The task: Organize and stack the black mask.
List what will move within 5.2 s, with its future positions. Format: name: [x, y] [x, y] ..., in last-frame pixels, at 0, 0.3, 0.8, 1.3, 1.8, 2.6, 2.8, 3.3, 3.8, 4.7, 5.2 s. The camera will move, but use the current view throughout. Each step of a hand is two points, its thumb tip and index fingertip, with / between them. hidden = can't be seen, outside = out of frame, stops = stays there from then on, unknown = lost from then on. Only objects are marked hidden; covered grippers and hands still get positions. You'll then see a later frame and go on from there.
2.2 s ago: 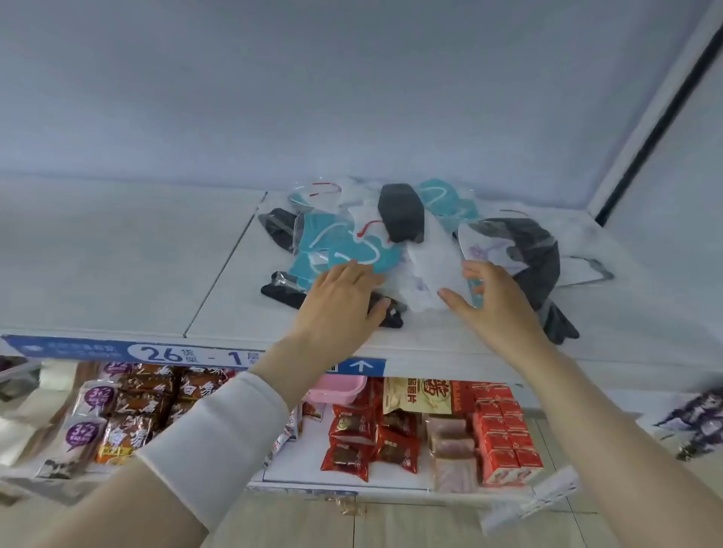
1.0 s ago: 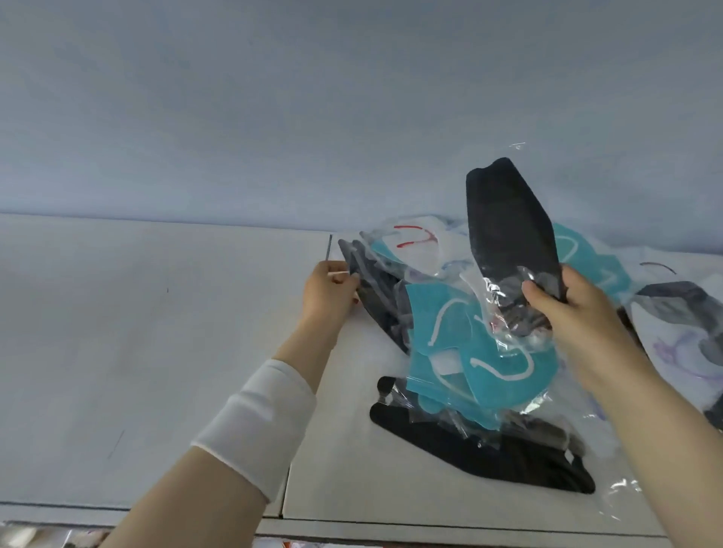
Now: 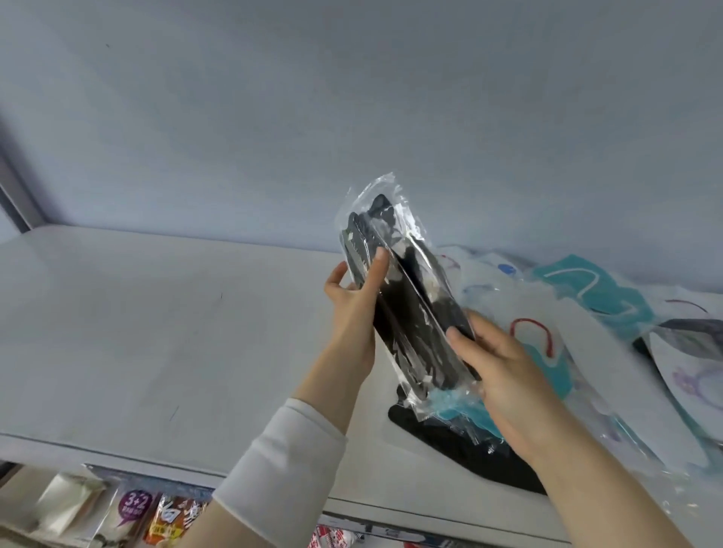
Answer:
black wrapped mask: [395, 311] [392, 315] [361, 320] [351, 300] [335, 328] [247, 388] [262, 388] [455, 379] [657, 409] outside outside
black wrapped mask: [424, 277] [403, 309] [405, 300] [428, 290] [336, 322] [248, 381] [262, 381] [447, 369] [637, 406] hidden hidden
black wrapped mask: [469, 452] [469, 452] [469, 452] [469, 452] [469, 452] [473, 429] [495, 395] [579, 342] outside [696, 411] outside
left hand: [394, 252]/[359, 260] [377, 246]/[407, 261] [347, 267]/[388, 281] [326, 275]/[356, 265] [322, 315]/[319, 286] [231, 373]/[225, 343] [244, 371]/[236, 339] [423, 338]/[422, 303] [615, 369]/[625, 342] [686, 369]/[656, 352] outside
right hand: [439, 330]/[423, 306] [403, 337]/[397, 311] [406, 321]/[398, 308] [464, 338]/[462, 319] [471, 433]/[476, 411] [478, 394]/[480, 405] [499, 358]/[493, 368] [608, 314]/[586, 320] outside outside outside

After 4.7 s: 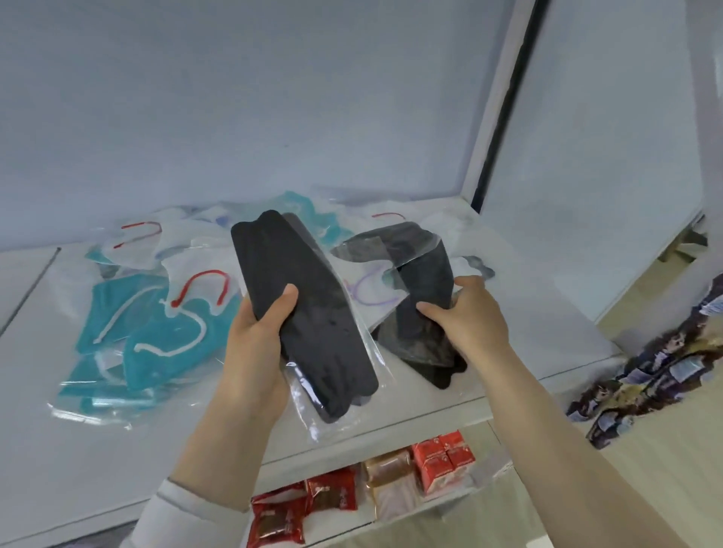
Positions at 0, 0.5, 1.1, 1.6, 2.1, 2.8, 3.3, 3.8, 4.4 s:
black wrapped mask: [307, 316] [370, 321] [341, 313] [343, 319] [361, 326] [326, 260] [331, 269] [251, 270] [205, 285]
black wrapped mask: [307, 316] [369, 321] hidden hidden hidden hidden hidden hidden hidden
black wrapped mask: [427, 288] [529, 272] [341, 313] [343, 319] [361, 326] [326, 260] [331, 269] hidden hidden
black wrapped mask: [427, 359] [427, 359] [427, 359] [431, 347] [527, 339] [599, 334] [497, 198] [247, 267] [201, 280]
black wrapped mask: [373, 244] [373, 244] [373, 244] [373, 244] [373, 244] [373, 244] [373, 244] [371, 251] [377, 208]
left hand: [294, 281]/[291, 271] [358, 289]/[355, 276] [330, 283]/[324, 279] [330, 286]/[326, 280] [350, 292]/[346, 292] [314, 224]/[318, 225] [315, 235]/[317, 233] [234, 239]/[234, 239] [186, 253]/[187, 253]
right hand: [416, 298]/[453, 280] [550, 274]/[560, 262] [418, 322]/[429, 295] [445, 324]/[450, 312] [578, 297]/[556, 296] [642, 258]/[626, 261] [586, 205]/[576, 183] [402, 237]/[399, 211] [393, 195]/[397, 185]

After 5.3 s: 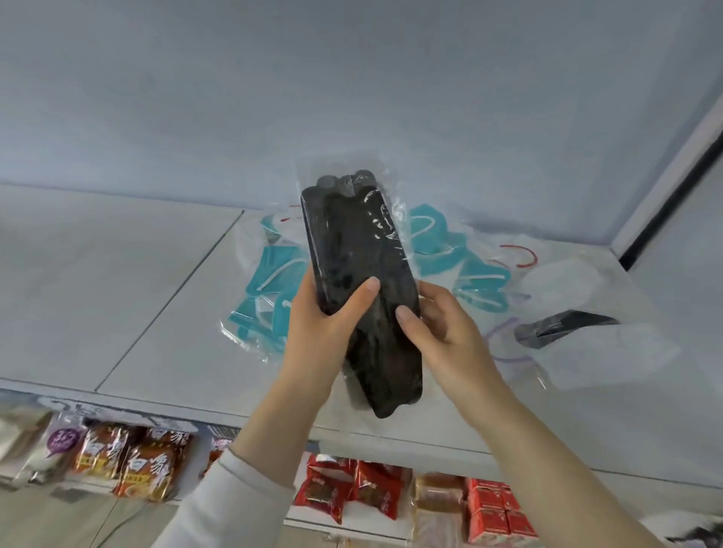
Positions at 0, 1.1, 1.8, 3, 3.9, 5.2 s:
black wrapped mask: [361, 294] [476, 307] [473, 319] [481, 272] [156, 232] outside
black wrapped mask: [364, 296] [468, 307] [467, 320] [477, 272] hidden hidden
black wrapped mask: [561, 328] [569, 332] [584, 323] [661, 248] [107, 237] hidden
left hand: [377, 274]/[356, 255] [481, 280]/[476, 278] [477, 293]/[466, 295] [494, 246]/[490, 234] [158, 230]/[136, 201] outside
right hand: [389, 307]/[395, 280] [577, 332]/[608, 321] [607, 320]/[624, 301] [708, 115]/[685, 136] [172, 302]/[199, 254] [3, 373]/[21, 325]

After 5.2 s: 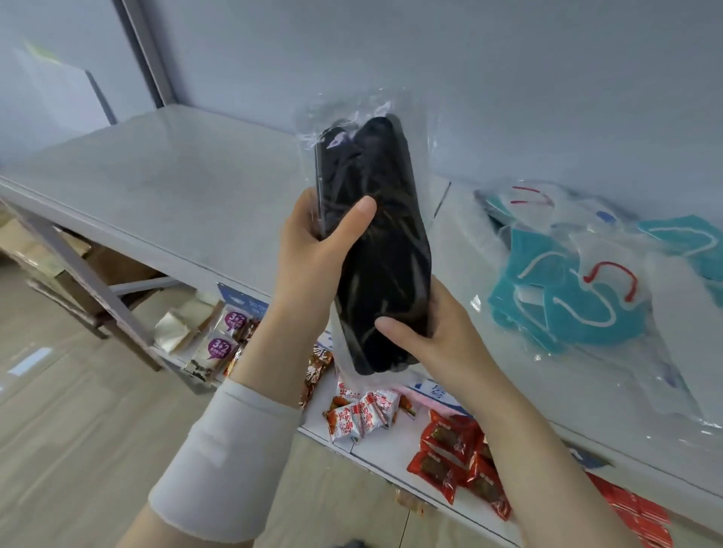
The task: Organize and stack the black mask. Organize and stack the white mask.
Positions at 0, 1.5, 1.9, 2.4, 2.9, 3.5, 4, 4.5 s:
black wrapped mask: [373, 243] outside outside [10, 128] [128, 117] [146, 113] [160, 117] [160, 121]
left hand: [387, 198]/[364, 188] outside outside [29, 111]/[40, 115] [137, 112]/[148, 117] [152, 108]/[132, 110] [153, 111]/[166, 115] [137, 81]/[144, 65]
right hand: [368, 316]/[389, 275] outside outside [43, 164]/[45, 164] [133, 121]/[164, 138] [170, 129]/[180, 126] [178, 126]/[198, 130] [174, 114]/[200, 111]

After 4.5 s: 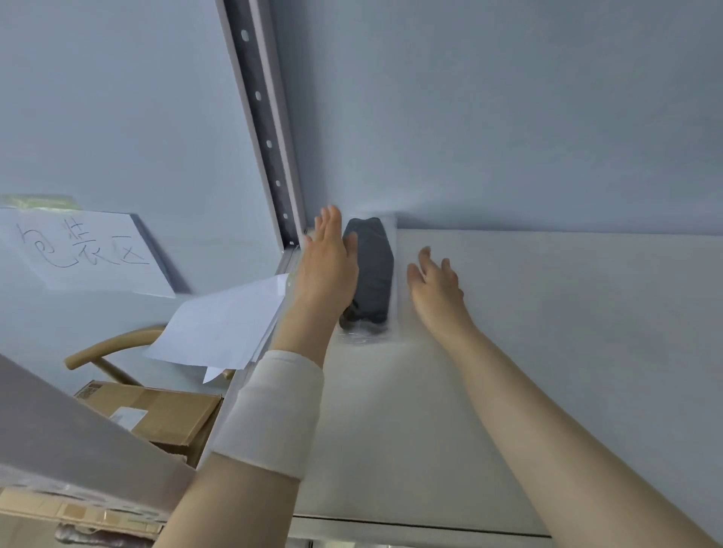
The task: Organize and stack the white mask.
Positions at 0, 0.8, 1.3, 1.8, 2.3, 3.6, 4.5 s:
left hand: [349, 232]/[333, 202] outside outside outside outside outside outside
right hand: [414, 263]/[424, 244] outside outside outside outside outside outside

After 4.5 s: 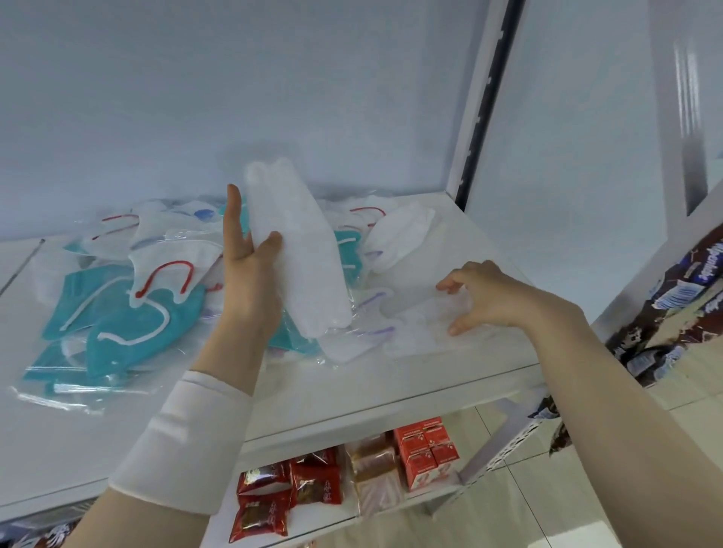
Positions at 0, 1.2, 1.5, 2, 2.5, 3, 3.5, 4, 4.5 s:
white wrapped mask: [298, 249] [309, 260] [310, 249] [272, 249] [278, 244] [316, 253] [311, 263] [191, 309] [127, 324]
white wrapped mask: [435, 320] [416, 194] [336, 240] [267, 243] [275, 237] [315, 246] [305, 257] hidden hidden
white wrapped mask: [400, 235] hidden hidden [400, 232] [414, 231] [421, 227] [359, 201] [190, 308] [125, 324]
left hand: [278, 238]/[241, 188] [287, 243]/[267, 188] [295, 221]/[264, 169] [249, 222]/[211, 187] [254, 216]/[217, 178] [298, 231]/[263, 188] [294, 232]/[248, 190] [157, 283]/[83, 245] [92, 300]/[23, 263]
right hand: [444, 334]/[434, 289] [452, 189]/[443, 183] [370, 222]/[354, 238] [387, 241]/[434, 222] [399, 222]/[433, 232] [422, 250]/[436, 246] [391, 208]/[390, 224] [312, 258]/[321, 246] [274, 271]/[318, 247]

